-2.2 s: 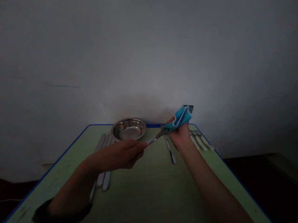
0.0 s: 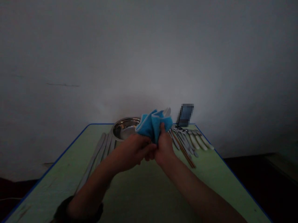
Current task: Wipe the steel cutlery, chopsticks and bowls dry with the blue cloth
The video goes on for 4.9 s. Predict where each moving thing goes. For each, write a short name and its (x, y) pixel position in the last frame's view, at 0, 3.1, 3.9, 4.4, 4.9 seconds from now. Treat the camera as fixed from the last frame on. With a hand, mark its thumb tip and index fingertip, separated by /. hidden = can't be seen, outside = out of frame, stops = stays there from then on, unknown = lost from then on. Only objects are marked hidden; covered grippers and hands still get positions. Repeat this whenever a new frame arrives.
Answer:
blue cloth: hidden (173, 114) (168, 117) (152, 124) (183, 114)
steel table knife: (154, 133) (159, 135) (158, 135) (149, 140) (151, 132)
left hand: (156, 146)/(151, 158) (158, 142)/(150, 154) (156, 141)/(149, 152) (153, 138)/(145, 151) (143, 140)/(132, 153)

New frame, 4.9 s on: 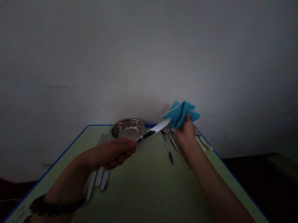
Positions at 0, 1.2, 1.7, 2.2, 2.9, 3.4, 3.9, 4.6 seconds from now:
blue cloth: (182, 115) (142, 174) (142, 174) (142, 174) (142, 174) (142, 174) (134, 177) (163, 146)
steel table knife: (148, 133) (166, 125) (164, 138) (167, 142) (166, 143) (162, 138) (162, 138) hidden
left hand: (139, 141)/(128, 154) (162, 139)/(162, 144) (172, 143)/(167, 147) (175, 146)/(168, 152) (170, 143)/(164, 144) (134, 142)/(131, 143) (99, 157)/(97, 155) unknown
right hand: (184, 113)/(179, 110) (162, 118)/(161, 125) (170, 136)/(168, 130) (176, 138)/(172, 131) (175, 137)/(172, 133) (158, 146)/(155, 144) (144, 161)/(136, 158) (161, 131)/(164, 138)

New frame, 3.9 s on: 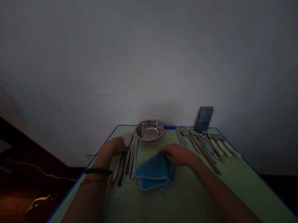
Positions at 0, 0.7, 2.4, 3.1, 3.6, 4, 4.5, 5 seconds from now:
blue cloth: (156, 172) (185, 145) (175, 164) (189, 148) (179, 154) (171, 158) (168, 153) (179, 144)
steel table knife: (182, 141) hidden hidden (183, 172) (184, 157) (174, 165) (164, 155) (168, 160)
right hand: (166, 158)/(159, 154) (183, 129)/(186, 137) (192, 157)/(186, 155) (203, 143)/(196, 140) unknown

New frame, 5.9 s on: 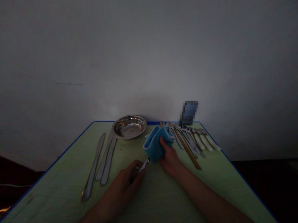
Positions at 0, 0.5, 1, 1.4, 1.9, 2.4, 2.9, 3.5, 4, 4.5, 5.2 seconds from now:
blue cloth: (157, 144) (161, 139) (155, 144) (154, 145) (155, 144) (153, 145) (156, 144) (154, 143) (160, 139) (152, 142) (166, 137)
left hand: (147, 171)/(147, 175) (143, 175)/(144, 175) (147, 169)/(147, 178) (148, 174)/(147, 176) (148, 175)/(149, 179) (148, 177)/(146, 188) (148, 183)/(145, 188) (142, 165)/(138, 181) (144, 174)/(140, 188) (138, 161)/(131, 179) (145, 174)/(137, 191)
right hand: (160, 137)/(157, 134) (166, 135)/(160, 134) (158, 138)/(157, 134) (157, 138)/(156, 135) (161, 136)/(156, 136) (155, 141)/(155, 136) (160, 137)/(156, 137) (157, 140)/(154, 137) (166, 136)/(160, 135) (157, 141)/(154, 138) (168, 134)/(164, 136)

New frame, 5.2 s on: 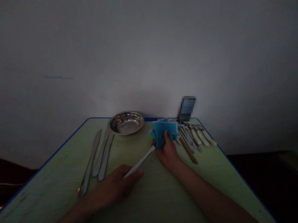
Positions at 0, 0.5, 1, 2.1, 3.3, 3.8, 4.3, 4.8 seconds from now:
blue cloth: (163, 133) (156, 132) (157, 134) (149, 144) (161, 136) (157, 137) (158, 136) (152, 140)
left hand: (142, 169)/(134, 186) (138, 165)/(138, 173) (142, 169)/(139, 180) (143, 166)/(143, 173) (142, 170)/(138, 180) (141, 163)/(138, 181) (148, 173)/(152, 174) (143, 161)/(142, 151)
right hand: (165, 130)/(161, 131) (160, 132)/(157, 129) (162, 133)/(157, 133) (153, 137)/(151, 137) (170, 129)/(158, 128) (160, 131)/(155, 130) (163, 130)/(156, 130) (158, 131)/(154, 130)

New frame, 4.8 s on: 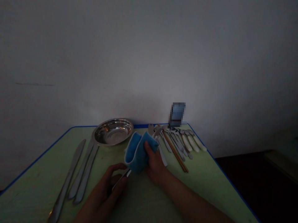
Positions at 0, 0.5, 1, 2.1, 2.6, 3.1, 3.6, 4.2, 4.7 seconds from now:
blue cloth: (140, 151) (149, 143) (143, 146) (150, 142) (147, 142) (139, 152) (146, 145) (135, 155) (131, 159)
steel table knife: (131, 168) (135, 169) (138, 169) hidden hidden (138, 172) (133, 163) (134, 168) (134, 167)
right hand: (146, 141)/(143, 139) (158, 137)/(147, 139) (153, 137)/(141, 139) (158, 136)/(148, 136) (152, 138)/(145, 136) (144, 144)/(139, 143) (153, 141)/(150, 138) (144, 148)/(143, 143) (139, 151)/(136, 154)

